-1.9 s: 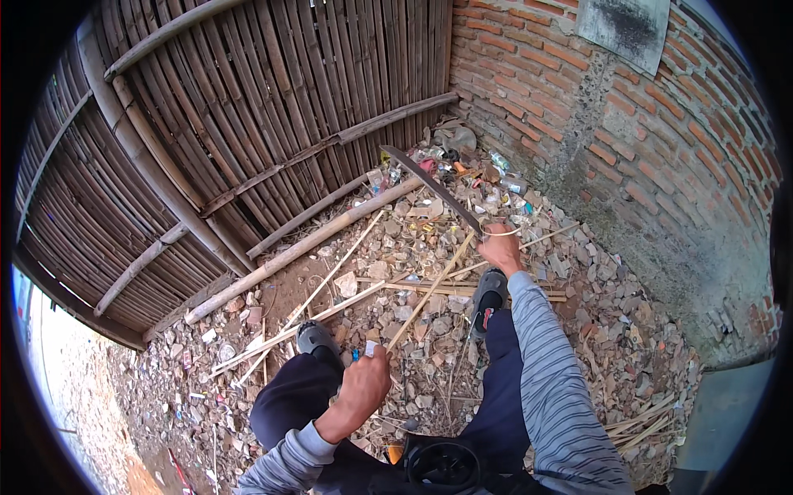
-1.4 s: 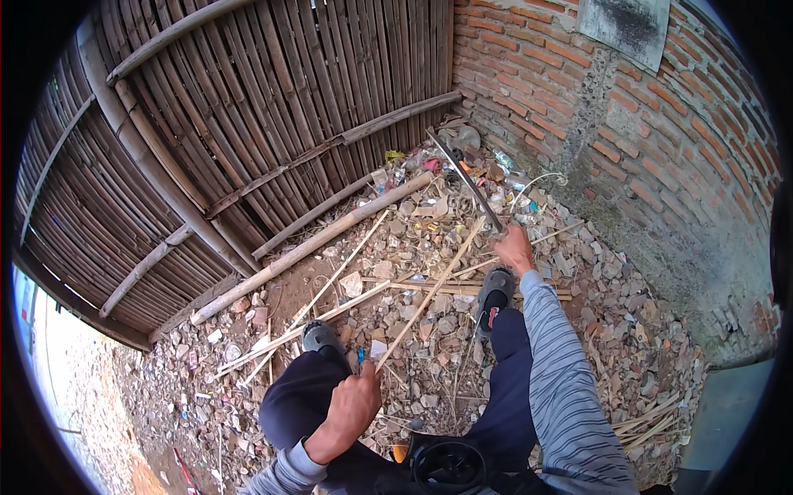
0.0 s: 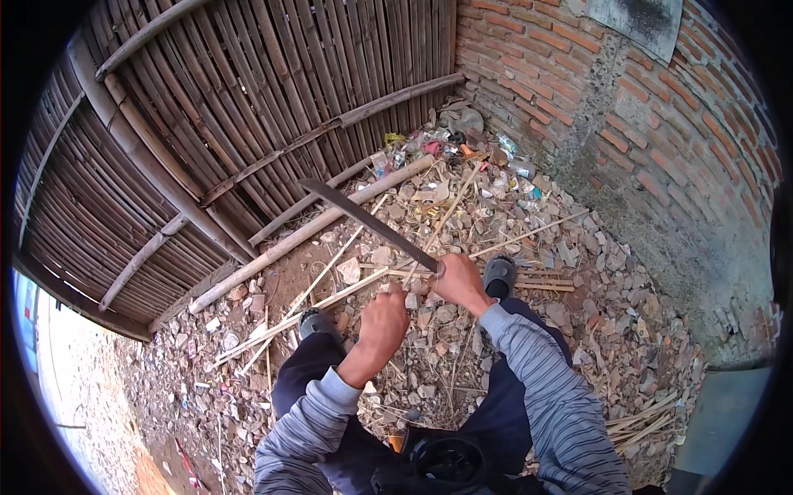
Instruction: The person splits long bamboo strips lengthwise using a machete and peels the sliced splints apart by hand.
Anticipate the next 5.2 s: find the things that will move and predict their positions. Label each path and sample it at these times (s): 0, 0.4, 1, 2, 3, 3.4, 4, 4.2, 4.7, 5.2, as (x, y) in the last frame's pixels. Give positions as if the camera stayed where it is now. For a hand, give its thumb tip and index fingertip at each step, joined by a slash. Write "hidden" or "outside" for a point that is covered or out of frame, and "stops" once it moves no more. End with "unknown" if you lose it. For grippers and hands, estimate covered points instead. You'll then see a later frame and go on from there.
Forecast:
machete: (378, 225) (389, 220) (368, 240) (364, 242) (390, 212) (368, 241) (362, 248) (363, 241) (352, 254) (351, 256)
left hand: (403, 296)/(394, 296) (409, 293)/(395, 292) (409, 292)/(393, 292) (412, 289)/(404, 314) (409, 290)/(412, 306) (417, 298)/(407, 309) (420, 313)/(396, 309) stops
right hand: (438, 273)/(442, 270) (438, 277)/(447, 274) (424, 290)/(433, 284) (420, 273)/(440, 273) (436, 256)/(454, 257) (418, 278)/(438, 270) (415, 279)/(432, 274) (411, 279)/(429, 276) (408, 283)/(428, 279) (405, 288)/(422, 280)

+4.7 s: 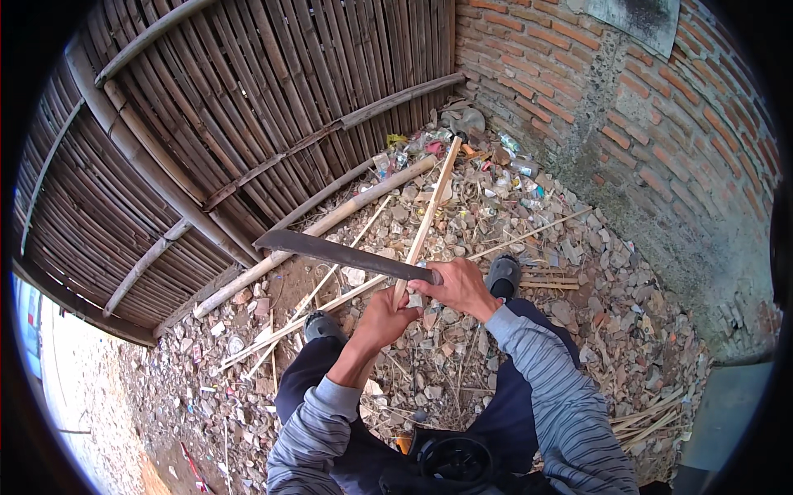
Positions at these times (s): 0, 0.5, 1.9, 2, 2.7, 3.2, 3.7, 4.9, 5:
machete: (354, 257) (354, 260) (379, 222) (381, 217) (435, 164) (477, 173) (436, 181) (370, 261) (361, 276)
pale flat bamboo strip: (410, 260) (410, 260) (412, 267) (413, 266) (426, 269) (425, 282) (424, 306) (415, 297) (415, 300)
left hand: (421, 312)/(399, 310) (421, 314)/(397, 311) (423, 320)/(401, 314) (424, 319)/(401, 313) (430, 326)/(406, 326) (421, 303)/(417, 332) (442, 298)/(433, 299) (420, 302)/(411, 306) (418, 303)/(410, 306)
right hand: (412, 285)/(432, 281) (409, 290)/(425, 282) (425, 266)/(442, 262) (427, 260)/(444, 260) (467, 221)/(472, 245) (452, 237)/(457, 240) (441, 263)/(446, 274) (439, 291)/(442, 283) (437, 294)/(440, 290)

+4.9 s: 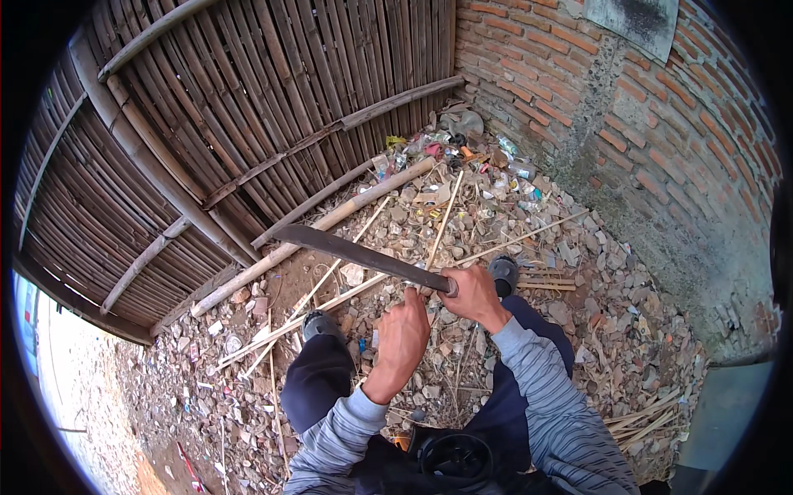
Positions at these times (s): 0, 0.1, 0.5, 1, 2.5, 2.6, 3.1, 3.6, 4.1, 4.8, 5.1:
machete: (372, 259) (362, 273) (372, 247) (363, 259) (374, 238) (362, 261) (368, 254) (392, 222) (392, 224) (399, 219) (369, 263)
pale flat bamboo strip: (416, 295) (416, 297) (416, 294) (415, 290) (414, 292) (412, 294) (415, 298) (418, 302) (418, 307) (413, 323) (404, 327)
left hand: (421, 299)/(412, 303) (419, 300)/(411, 303) (420, 301)/(411, 304) (419, 299)/(411, 303) (416, 301)/(408, 305) (416, 301)/(408, 305) (416, 306)/(408, 307) (422, 307)/(413, 311) (419, 315)/(412, 317) (408, 334)/(403, 331) (403, 342)/(398, 340)
right hand: (440, 288)/(443, 281) (438, 292)/(440, 287) (436, 285)/(435, 278) (432, 290)/(430, 283) (434, 284)/(434, 281) (431, 293)/(431, 289) (437, 285)/(434, 277) (445, 273)/(448, 270) (447, 271)/(449, 266) (450, 270)/(449, 265) (443, 284)/(445, 280)

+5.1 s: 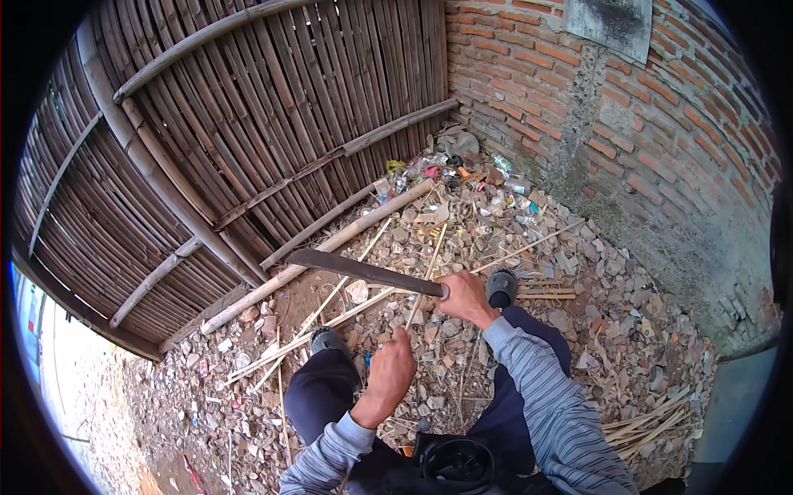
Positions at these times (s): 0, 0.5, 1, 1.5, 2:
machete: (373, 273) (402, 234) (404, 230) (367, 289) (387, 256)
pale flat bamboo strip: (405, 330) (408, 338) (409, 340) (401, 338) (398, 348)
left hand: (405, 345)/(400, 343) (406, 350)/(400, 350) (407, 357)/(398, 358) (402, 355)/(394, 356) (397, 370)/(387, 373)
right hand: (442, 291)/(443, 288) (448, 278)/(451, 274) (451, 276)/(449, 268) (438, 300)/(435, 292) (449, 282)/(449, 276)

